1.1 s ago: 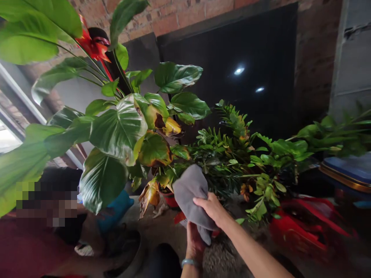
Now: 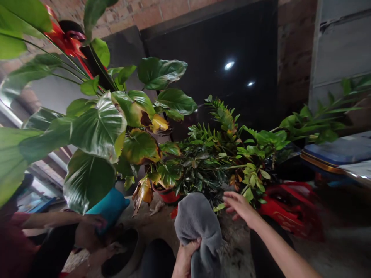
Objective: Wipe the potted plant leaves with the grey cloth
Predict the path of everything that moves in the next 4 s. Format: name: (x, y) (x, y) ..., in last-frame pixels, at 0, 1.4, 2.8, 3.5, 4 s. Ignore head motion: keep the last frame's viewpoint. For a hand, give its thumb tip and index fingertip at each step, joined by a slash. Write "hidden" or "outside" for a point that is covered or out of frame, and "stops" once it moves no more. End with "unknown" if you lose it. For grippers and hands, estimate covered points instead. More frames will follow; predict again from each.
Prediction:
grey cloth: (199, 228) (214, 189) (199, 221) (198, 224) (189, 202)
left hand: (201, 235)/(200, 224) (208, 186)/(206, 175) (199, 209)/(196, 209) (199, 227)/(202, 227) (192, 200)/(191, 197)
right hand: (220, 199)/(220, 198) (221, 194)/(220, 198) (220, 196)/(220, 194) (206, 207)/(208, 213) (214, 184)/(216, 180)

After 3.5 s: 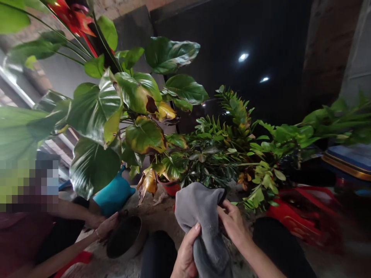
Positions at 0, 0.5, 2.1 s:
grey cloth: (202, 220) (193, 196) hidden
left hand: (203, 223)/(206, 224) (196, 194)/(195, 191) unknown
right hand: (212, 204)/(213, 210) (221, 180)/(223, 175) (221, 196)/(222, 193)

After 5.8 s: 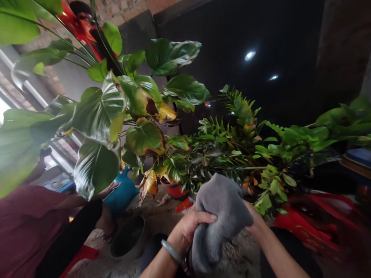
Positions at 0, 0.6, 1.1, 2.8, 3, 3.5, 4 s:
grey cloth: (218, 216) (206, 186) (204, 207) (174, 196) (184, 196) (182, 187) (197, 177)
left hand: (215, 216)/(216, 200) (204, 195)/(204, 181) (200, 217)/(202, 203) (174, 198)/(172, 201) (184, 195)/(185, 196) (182, 188)/(181, 189) (193, 183)/(195, 182)

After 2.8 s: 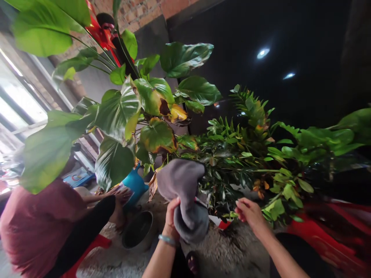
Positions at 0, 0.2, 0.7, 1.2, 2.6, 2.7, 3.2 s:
grey cloth: (184, 193) (193, 194) (191, 185) (206, 176) (220, 217) (202, 189) (198, 222)
left hand: (184, 196)/(181, 198) (193, 194)/(194, 194) (191, 186)/(190, 187) (203, 181)/(205, 181) (216, 226)/(218, 208) (197, 196)/(199, 189) (194, 228)/(193, 225)

